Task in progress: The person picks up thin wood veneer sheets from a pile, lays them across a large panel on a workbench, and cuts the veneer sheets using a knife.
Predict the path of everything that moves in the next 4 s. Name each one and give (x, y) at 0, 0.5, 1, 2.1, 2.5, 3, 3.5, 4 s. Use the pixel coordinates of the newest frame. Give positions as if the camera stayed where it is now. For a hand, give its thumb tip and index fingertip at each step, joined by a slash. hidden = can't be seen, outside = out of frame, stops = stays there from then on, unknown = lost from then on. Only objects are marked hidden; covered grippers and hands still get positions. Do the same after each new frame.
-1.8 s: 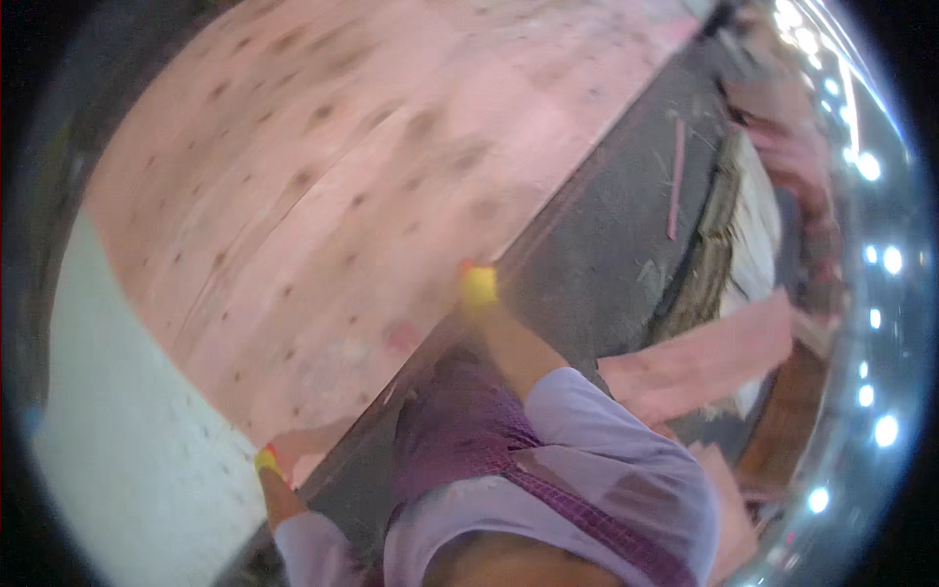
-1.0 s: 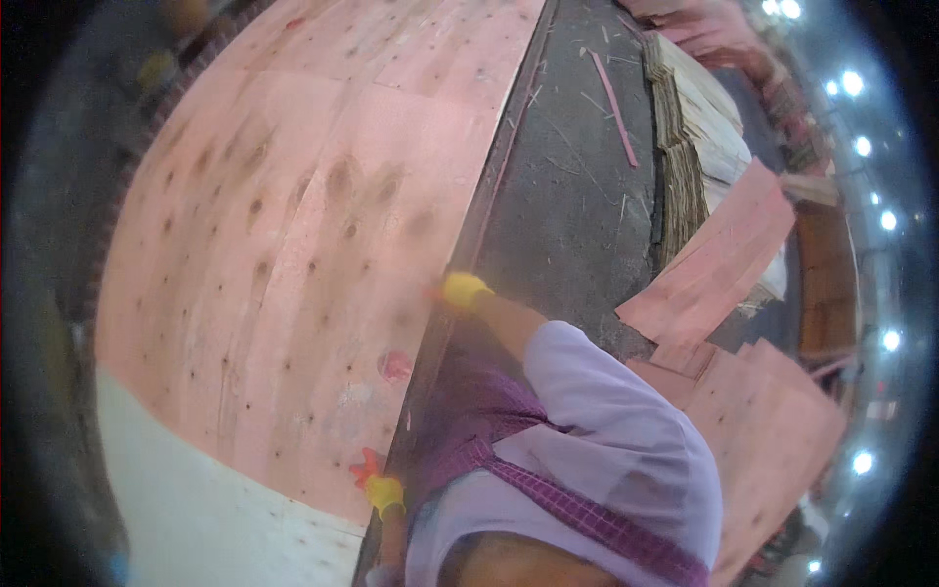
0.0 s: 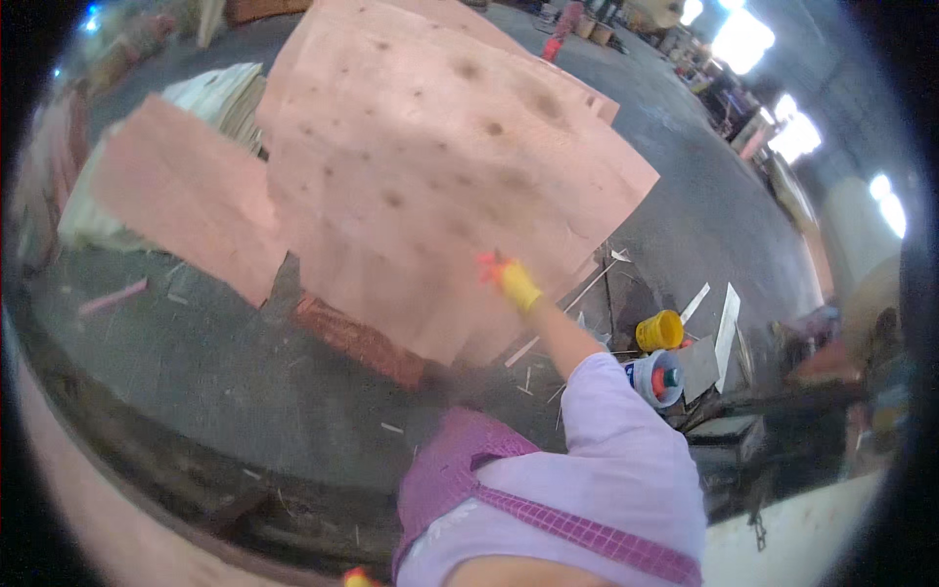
large pink veneer sheet with dark knots: (440, 183) (438, 172) (414, 195) (320, 276) (268, 366) outside outside outside
slim dark knife: hidden (578, 113) (547, 153) (555, 281) hidden hidden hidden outside
left hand: (362, 562)/(360, 563) (337, 499)/(335, 497) (338, 404)/(332, 397) (371, 300)/(359, 279) (349, 378)/(324, 392) outside outside outside
right hand: (488, 270)/(482, 261) (579, 126)/(586, 114) (553, 163)/(544, 147) (567, 282)/(527, 270) (586, 309)/(564, 312) (504, 562)/outside outside outside

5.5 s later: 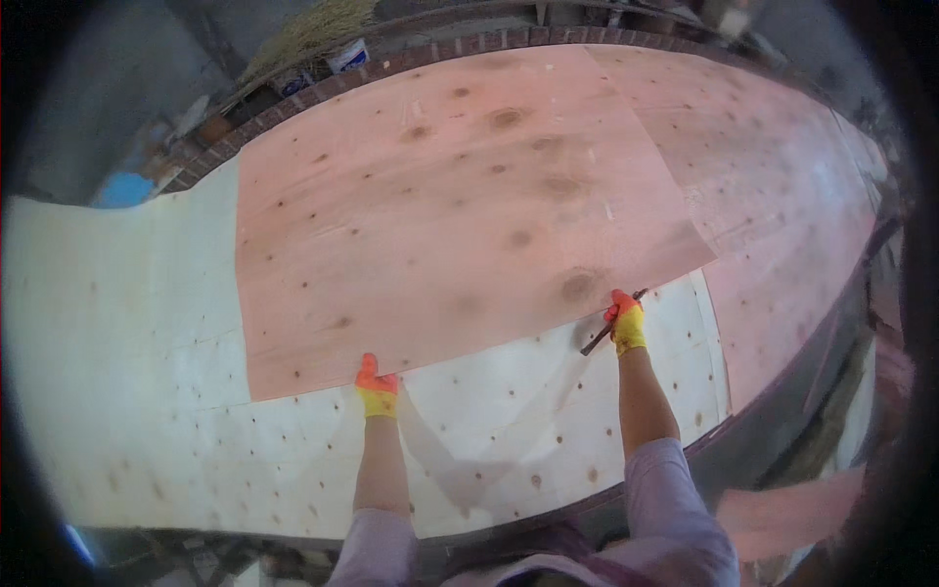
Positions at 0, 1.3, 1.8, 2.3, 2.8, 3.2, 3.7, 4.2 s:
large pink veneer sheet with dark knots: (462, 220) (454, 205) (407, 184) stops
slim dark knife: (612, 324) hidden (582, 467) (485, 565) (428, 578) (396, 528) hidden hidden
left hand: (360, 358)/(363, 350) (351, 362)/(365, 362) (310, 516)/(280, 513) (263, 506)/(272, 502) (255, 508)/(260, 508) (245, 504)/(249, 511) (260, 492)/(264, 489) (300, 484)/(298, 470)
right hand: (614, 290)/(613, 294) (603, 302)/(603, 301) (607, 444)/(593, 424) (488, 542)/(488, 536) (410, 546)/(411, 543) (379, 511)/(390, 506) (342, 516)/(339, 507) outside

